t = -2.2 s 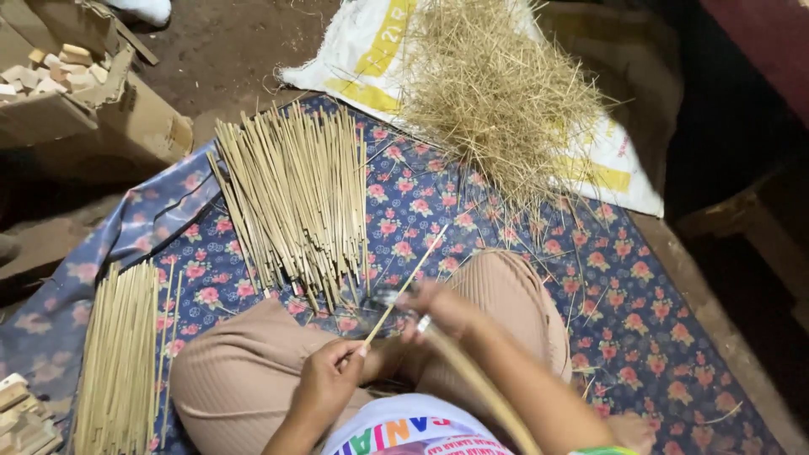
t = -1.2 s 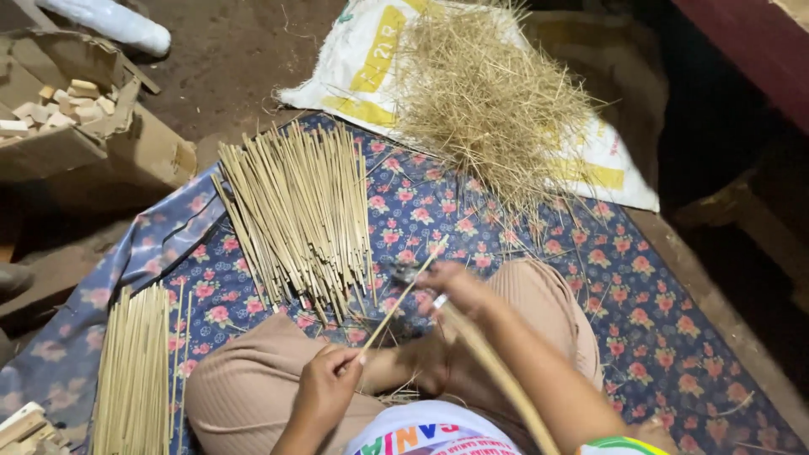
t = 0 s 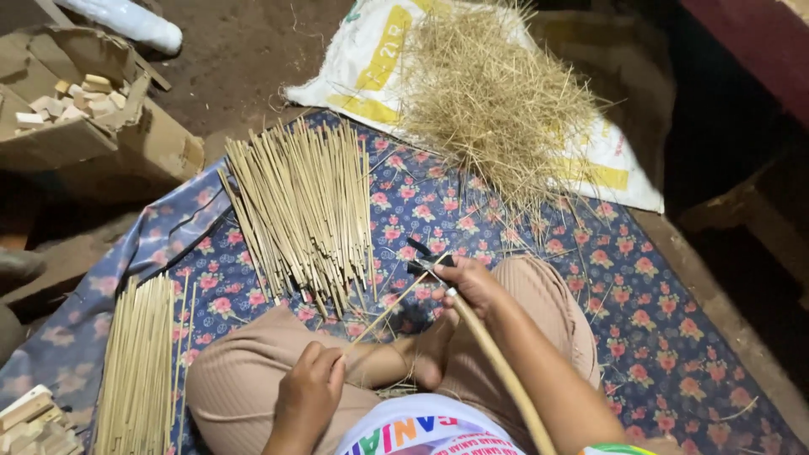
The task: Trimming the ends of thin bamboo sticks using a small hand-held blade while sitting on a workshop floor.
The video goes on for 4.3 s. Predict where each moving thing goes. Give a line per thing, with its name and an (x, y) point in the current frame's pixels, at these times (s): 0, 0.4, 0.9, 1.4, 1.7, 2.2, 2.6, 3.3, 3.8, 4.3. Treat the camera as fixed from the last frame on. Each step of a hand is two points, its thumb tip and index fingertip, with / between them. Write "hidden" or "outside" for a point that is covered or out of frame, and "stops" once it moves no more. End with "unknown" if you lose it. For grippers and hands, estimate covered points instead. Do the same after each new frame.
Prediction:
knife with long wooden handle: (483, 339) (460, 342) (488, 328) (436, 349) (493, 337) (468, 351) (463, 354) (477, 338) (486, 335) (490, 337)
thin bamboo stick: (394, 303) (375, 329) (243, 368) (280, 355) (393, 299) (399, 297) (396, 299) (397, 305) (399, 312) (392, 315)
left hand: (339, 365)/(339, 356) (366, 347)/(372, 342) (220, 348)/(248, 346) (325, 329)/(330, 315) (277, 364)/(278, 329) (352, 362)/(355, 346) (356, 365)/(358, 356) (353, 372)/(356, 355) (355, 375)/(358, 368) (349, 379)/(357, 371)
right hand: (439, 267)/(435, 270) (423, 287)/(422, 294) (457, 263)/(448, 265) (397, 286)/(387, 290) (453, 267)/(448, 267) (416, 284)/(411, 281) (416, 289)/(411, 291) (435, 263)/(434, 266) (449, 251)/(443, 252) (441, 252)/(436, 254)

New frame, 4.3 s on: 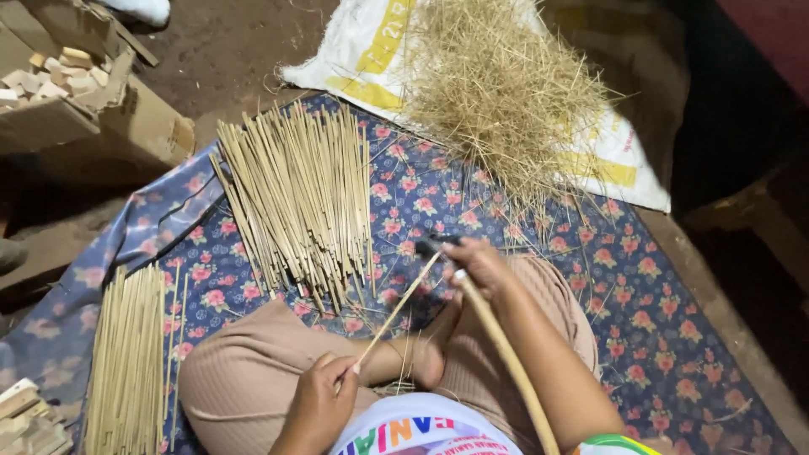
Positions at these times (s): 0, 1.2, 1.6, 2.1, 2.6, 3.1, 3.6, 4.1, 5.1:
knife with long wooden handle: (497, 336) (440, 379) (458, 363) (427, 388) (425, 388) (434, 367) (455, 332) (428, 356) (458, 333)
thin bamboo stick: (396, 311) (395, 307) (389, 308) (390, 312) (389, 310) (359, 336) (341, 355) (314, 386) (331, 351)
left hand: (351, 375)/(359, 367) (355, 376)/(363, 352) (347, 380)/(359, 362) (350, 382)/(373, 371) (347, 380)/(368, 369) (347, 361)/(354, 351) (337, 367)/(338, 366) (338, 358)/(337, 357) (257, 448)/(260, 442)
right hand: (448, 246)/(443, 248) (393, 327)/(390, 327) (409, 302)/(413, 304) (378, 348)/(374, 348) (374, 349)/(370, 348) (380, 312)/(373, 309) (416, 268)/(414, 269) (382, 301)/(382, 302) (409, 264)/(410, 265)

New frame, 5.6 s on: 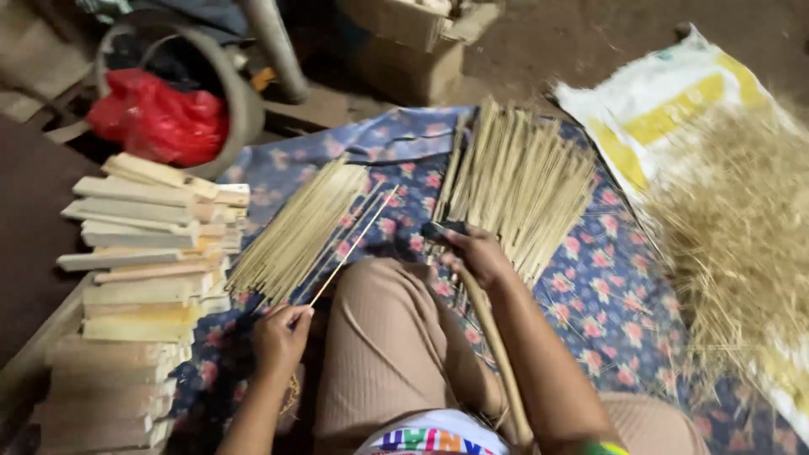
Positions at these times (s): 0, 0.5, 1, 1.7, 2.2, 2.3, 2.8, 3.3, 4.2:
knife with long wooden handle: (485, 324) (416, 277) (432, 283) (550, 381) (651, 442) (643, 436) (622, 442) outside outside
thin bamboo stick: hidden hidden hidden hidden hidden hidden (506, 279) (605, 348) (598, 375)
left hand: (308, 313)/(307, 313) (306, 302)/(277, 274) (309, 281)/(275, 252) (437, 263)/(434, 262) (546, 262)/(535, 239) (493, 245)/(483, 234) (512, 306)/(515, 300) (530, 372)/(528, 373) (523, 394)/(525, 392)
right hand: (455, 235)/(447, 234) (374, 202)/(374, 207) (377, 206)/(384, 204) (535, 312)/(530, 313) (682, 362)/(682, 368) (671, 351)/(671, 357) (646, 346)/(628, 335) (554, 372)/(550, 366) (685, 385)/(681, 381)

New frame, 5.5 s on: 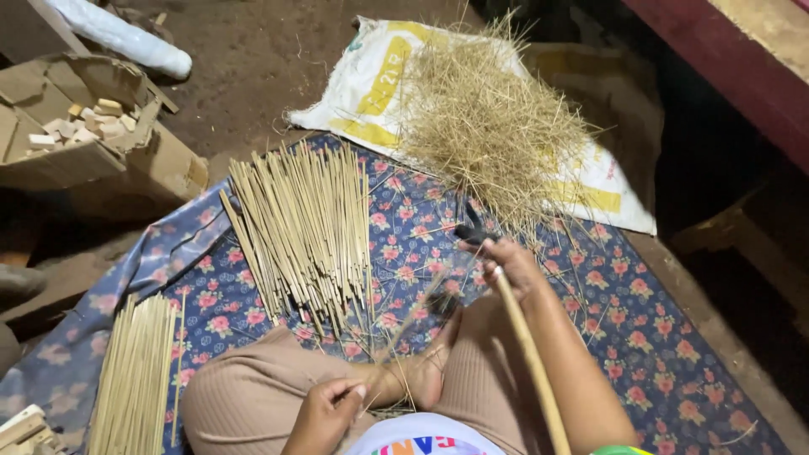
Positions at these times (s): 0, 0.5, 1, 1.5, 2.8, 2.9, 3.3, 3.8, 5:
knife with long wooden handle: (521, 329) (512, 331) (517, 328) (504, 336) (476, 373) (479, 359) (460, 375) (472, 372) (441, 383)
left hand: (362, 395)/(368, 397) (356, 395)/(361, 382) (358, 381)/(360, 389) (356, 384)/(355, 380) (348, 387)/(351, 373) (349, 391)/(350, 377) (360, 384)/(364, 381) (360, 386)/(359, 387) (359, 375)/(356, 369)
right hand: (488, 242)/(485, 245) (481, 254)/(475, 259) (485, 245)/(481, 246) (467, 261)/(463, 260) (426, 307)/(425, 303) (439, 295)/(436, 294) (409, 314)/(409, 318) (419, 304)/(422, 304) (404, 321)/(401, 327)

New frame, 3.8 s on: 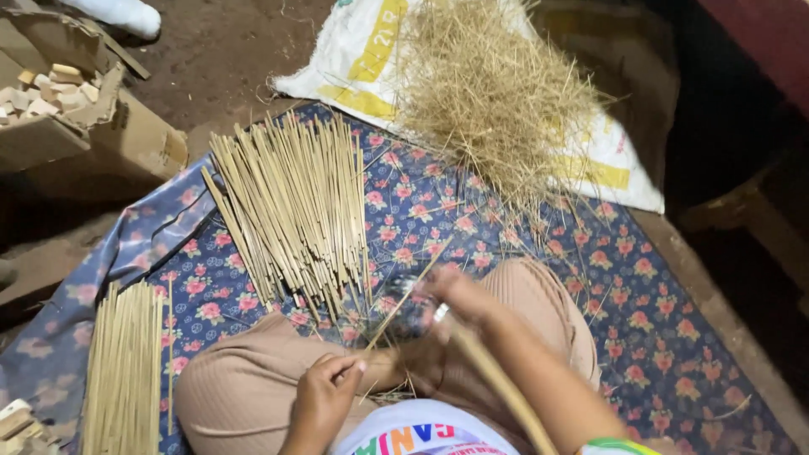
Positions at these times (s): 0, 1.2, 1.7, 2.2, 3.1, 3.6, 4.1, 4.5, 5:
knife with long wooden handle: (475, 354) (444, 365) (453, 366) (432, 386) (424, 385) (458, 357) (454, 362) (453, 370) (441, 377)
thin bamboo stick: (406, 298) (408, 297) (404, 299) (402, 300) (353, 356) (341, 366) (354, 356) (347, 352) (341, 352)
left hand: (360, 369)/(359, 369) (359, 357)/(355, 351) (352, 366)/(352, 359) (351, 359)/(351, 350) (356, 353)/(357, 350) (349, 359)/(350, 351) (366, 353)/(364, 341) (369, 330)/(372, 329) (358, 326)/(362, 325)
right hand: (420, 285)/(424, 284) (405, 302)/(402, 308) (411, 302)/(410, 308) (381, 334)/(374, 327) (376, 338)/(374, 336) (410, 289)/(414, 291) (406, 295)/(407, 298) (403, 311)/(397, 313) (388, 324)/(390, 323)

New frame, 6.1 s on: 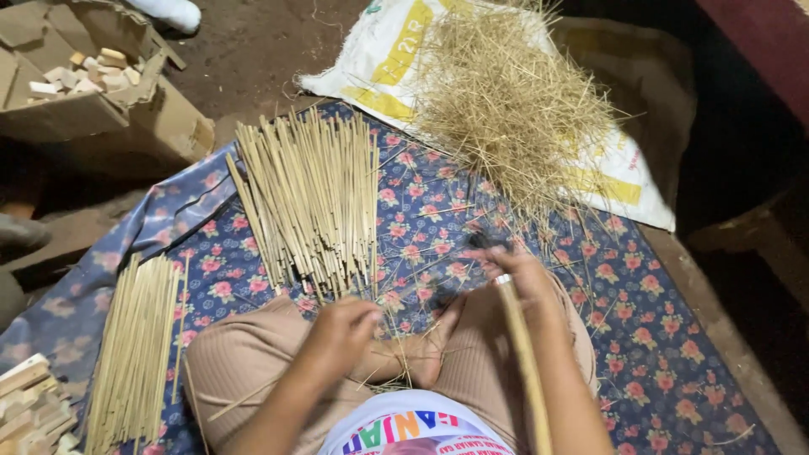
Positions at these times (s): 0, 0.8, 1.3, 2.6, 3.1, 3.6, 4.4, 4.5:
knife with long wooden handle: (521, 336) (442, 362) (478, 348) (454, 365) (461, 360) (486, 344) (462, 364) (497, 334)
thin bamboo stick: (293, 372) (250, 365) (382, 292) (399, 289) (396, 293) (394, 302) (396, 306) (394, 312)
left hand: (373, 318)/(381, 313) (326, 312)/(335, 306) (335, 346)/(338, 316) (353, 346)/(356, 336) (349, 358)/(355, 346) (347, 367)/(354, 349) (350, 373)/(356, 358) (347, 380)/(354, 367)
right hand: (496, 251)/(491, 250) (395, 284)/(381, 291) (433, 268)/(432, 267) (402, 295)/(399, 287) (408, 291)/(411, 285) (438, 257)/(437, 258) (408, 294)/(417, 293) (455, 242)/(453, 244)

